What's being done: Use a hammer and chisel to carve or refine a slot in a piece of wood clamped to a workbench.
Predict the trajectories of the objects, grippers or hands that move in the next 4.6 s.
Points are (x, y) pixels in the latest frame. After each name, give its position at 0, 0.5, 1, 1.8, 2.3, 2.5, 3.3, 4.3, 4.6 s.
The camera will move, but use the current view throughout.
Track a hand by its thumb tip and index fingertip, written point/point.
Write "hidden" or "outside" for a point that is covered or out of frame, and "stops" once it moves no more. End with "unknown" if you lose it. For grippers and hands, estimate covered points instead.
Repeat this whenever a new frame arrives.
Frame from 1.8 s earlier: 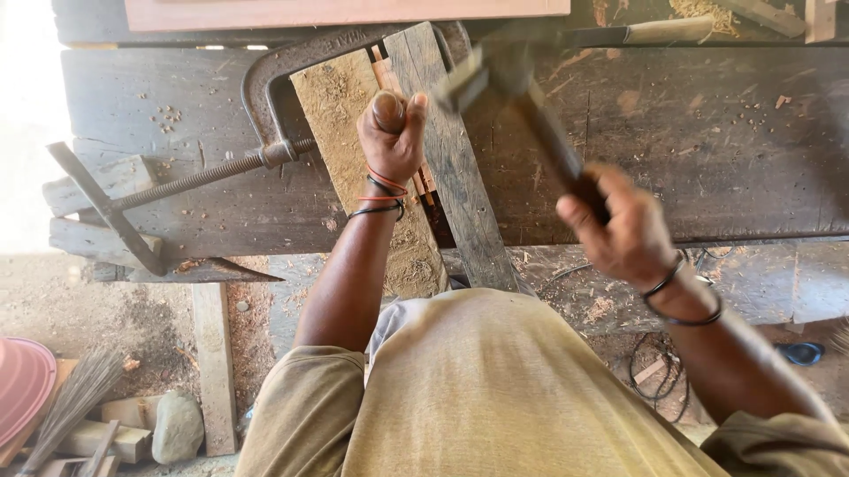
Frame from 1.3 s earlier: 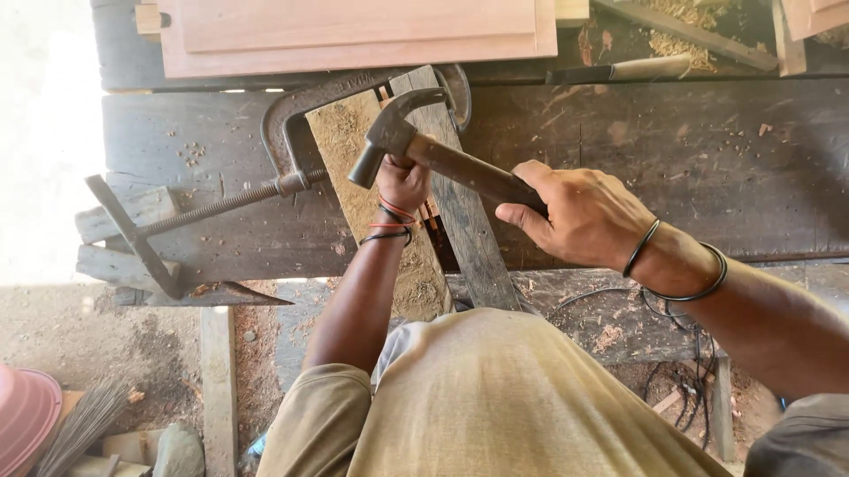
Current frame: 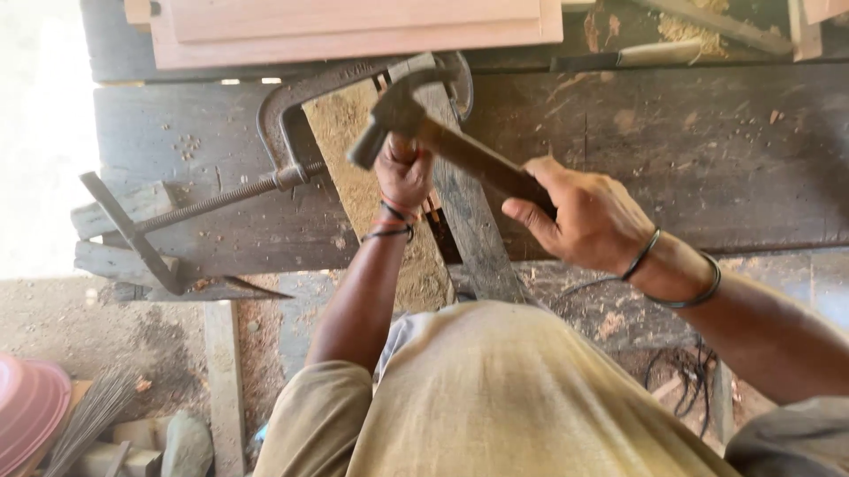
claw hammer with dark wooden handle: (454, 146) (518, 134) (515, 261) (514, 265) (513, 264) (513, 264) (519, 105) (483, 56) (446, 143)
chisel with round brown wooden handle: (403, 151) (407, 155) (377, 118) (390, 128) (392, 128) (385, 133) (397, 138) (399, 144) (396, 151)
left hand: (425, 146)/(423, 144) (432, 139)/(412, 166) (395, 91)/(394, 108) (413, 100)/(405, 122) (414, 101)/(408, 120) (406, 106)/(401, 122) (422, 116)/(413, 135) (427, 128)/(416, 146) (426, 138)/(422, 145)
right hand: (507, 210)/(524, 178) (546, 211)/(555, 192) (544, 300)/(555, 285) (537, 303)/(552, 285) (538, 303)/(553, 284) (537, 303)/(552, 285) (571, 196)/(572, 178) (526, 155)/(533, 139) (506, 193)/(527, 173)

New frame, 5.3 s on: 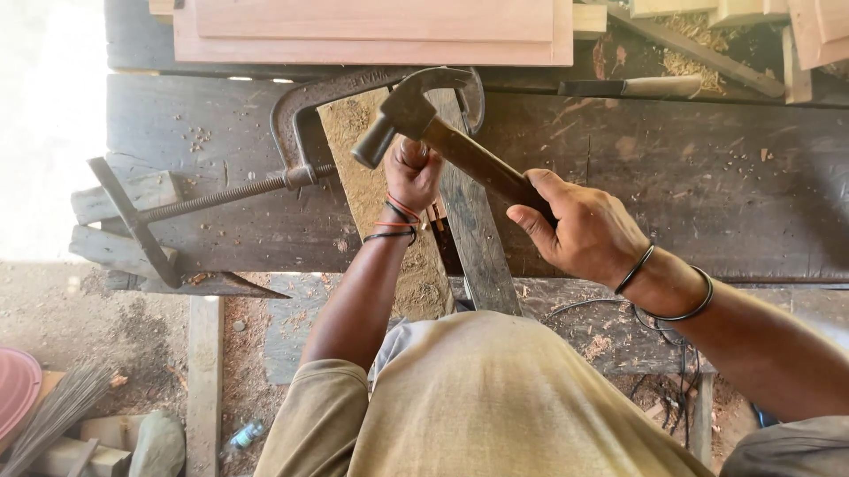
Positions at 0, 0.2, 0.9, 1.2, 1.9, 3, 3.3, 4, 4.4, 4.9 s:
claw hammer with dark wooden handle: (456, 148) (471, 162) (511, 284) (511, 284) (510, 285) (482, 48) (467, 139) (468, 157) (468, 156) (550, 197)
chisel with round brown wooden handle: (413, 155) (415, 173) (409, 130) (400, 124) (408, 132) (411, 146) (408, 148) (411, 156) (414, 155) (399, 126)
left hand: (442, 146)/(435, 147) (440, 161)/(435, 164) (437, 111)/(429, 132) (427, 104)/(417, 125) (434, 111)/(421, 130) (442, 136)/(429, 153) (441, 139)/(429, 154) (443, 141)/(430, 156) (439, 147)/(432, 150) (418, 96)/(411, 109)
right hand: (513, 209)/(527, 182) (523, 221)/(535, 202) (534, 321)/(547, 310) (531, 319)/(545, 312) (534, 319)/(546, 309) (551, 159)/(558, 127) (519, 196)/(536, 188) (523, 192)/(537, 174) (519, 207)/(540, 185) (566, 258)/(572, 247)

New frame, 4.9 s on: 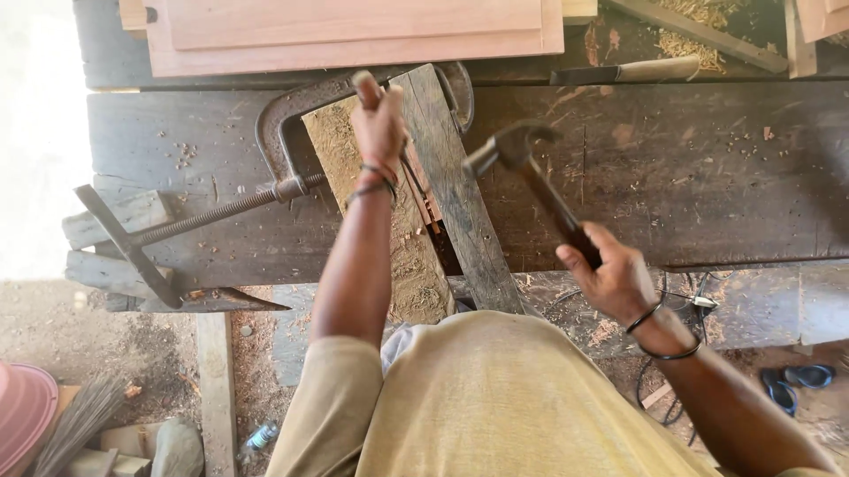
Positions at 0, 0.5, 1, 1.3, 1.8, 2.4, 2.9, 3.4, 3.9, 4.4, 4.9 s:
claw hammer with dark wooden handle: (541, 189) (519, 273) (517, 274) (517, 273) (517, 275) (517, 275) (539, 72) (447, 125) (453, 172) (452, 173) (463, 179)
chisel with round brown wooden handle: (383, 126) (375, 133) (380, 132) (380, 131) (382, 129) (385, 141) (397, 154) (396, 151) (399, 164) (398, 162) (408, 196)
left hand: (400, 94)/(394, 107) (392, 98)/(389, 121) (401, 104)/(395, 131) (400, 103)/(396, 127) (408, 107)/(400, 131) (409, 120)/(400, 135) (423, 135)/(413, 154) (426, 136)/(414, 152) (425, 158)/(424, 157) (426, 153)/(428, 159) (432, 178)/(424, 184)
right hand: (562, 252)/(567, 239) (540, 315)/(554, 300) (538, 314)/(553, 297) (538, 314)/(553, 298) (538, 314)/(552, 297) (542, 313)/(555, 308) (556, 187)/(573, 150) (511, 208)/(525, 182) (510, 228)/(529, 203) (509, 218)/(526, 183) (513, 237)/(523, 219)

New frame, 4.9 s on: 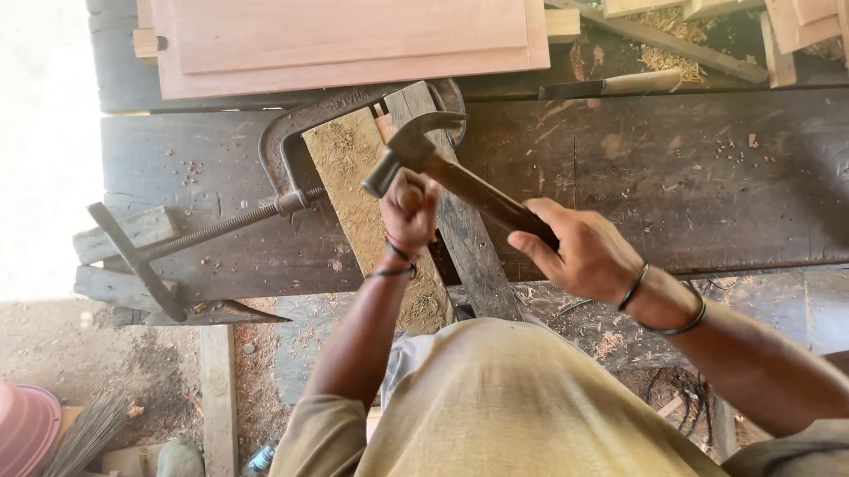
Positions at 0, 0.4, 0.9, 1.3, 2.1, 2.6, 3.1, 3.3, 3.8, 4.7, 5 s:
claw hammer with dark wooden handle: (464, 183) (526, 223) (509, 280) (509, 282) (514, 264) (608, 80) (472, 119) (559, 88) (504, 86) (535, 198) (514, 282)
chisel with round brown wooden handle: (410, 200) (387, 132) (383, 136) (386, 137) (385, 160) (418, 155) (400, 161) (403, 166) (399, 163) (394, 139) (384, 151)
left hand: (434, 183)/(426, 189) (399, 100)/(395, 108) (405, 113)/(399, 133) (410, 116)/(401, 134) (412, 139)/(403, 154) (444, 142)/(429, 159) (428, 147)/(417, 160) (431, 149)/(419, 165) (428, 148)/(417, 163) (413, 123)/(405, 143) (394, 105)/(388, 118)
right hand: (513, 240)/(523, 223) (552, 271)/(556, 266) (536, 318)/(547, 300) (533, 317)/(545, 302) (540, 307)/(551, 305) (587, 176)/(597, 144) (527, 217)/(533, 192) (577, 206)/(575, 159) (545, 209)/(549, 178) (545, 264)/(556, 247) (545, 319)/(553, 304)

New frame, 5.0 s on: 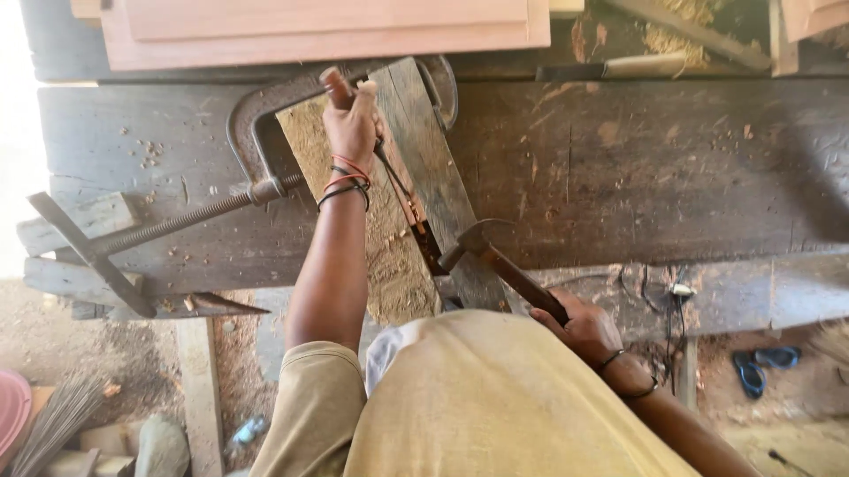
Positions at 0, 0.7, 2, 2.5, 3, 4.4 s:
claw hammer with dark wooden handle: (505, 269) (504, 271) (505, 270) (510, 240) (443, 106) (440, 175)
chisel with round brown wooden handle: (365, 133) (361, 120) (382, 160) (383, 138) (380, 153) (388, 167)
left hand: (373, 81)/(368, 96) (386, 91)/(379, 111) (408, 134)/(401, 150) (413, 118)/(401, 132) (413, 135)/(401, 149) (417, 156)/(414, 151)
right hand: (537, 307)/(545, 291) (528, 310)/(542, 297) (529, 308)/(542, 298) (541, 290)/(545, 289) (501, 210)/(527, 186) (501, 230)/(524, 205)

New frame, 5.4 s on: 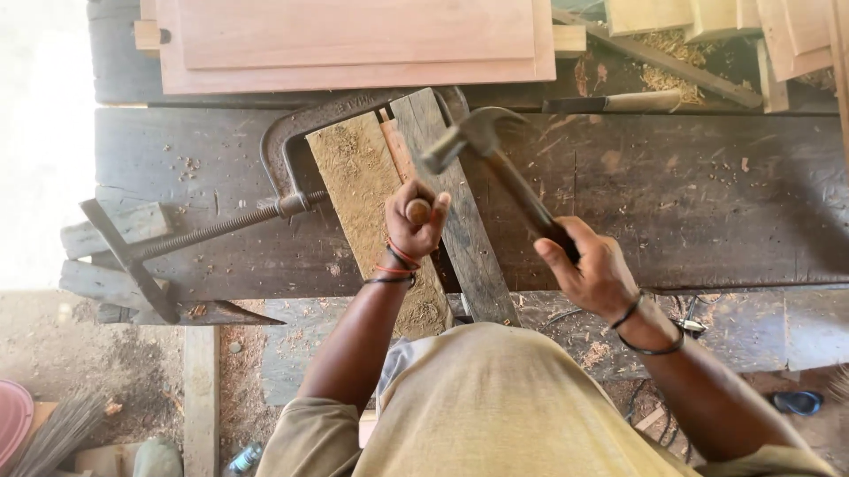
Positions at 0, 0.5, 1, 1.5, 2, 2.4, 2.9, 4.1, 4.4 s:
claw hammer with dark wooden handle: (511, 179) (515, 280) (514, 281) (514, 282) (514, 278) (572, 91) (452, 152) (449, 187) (513, 57)
chisel with round brown wooden handle: (418, 212) (395, 147) (390, 133) (387, 135) (402, 143) (397, 155) (397, 162) (397, 184) (402, 164)
left hand: (444, 193)/(431, 206) (410, 110)/(402, 129) (417, 113)/(410, 135) (411, 112)/(404, 132) (430, 128)/(420, 144) (425, 137)/(413, 158) (424, 151)/(417, 163) (425, 161)/(421, 165) (432, 148)/(419, 165)
right hand: (541, 246)/(548, 236) (537, 322)/(554, 310) (534, 321)/(549, 316) (534, 321)/(549, 314) (538, 320)/(554, 318) (564, 196)/(574, 179) (510, 217)/(531, 199) (506, 226)/(534, 205) (542, 187)/(553, 161)

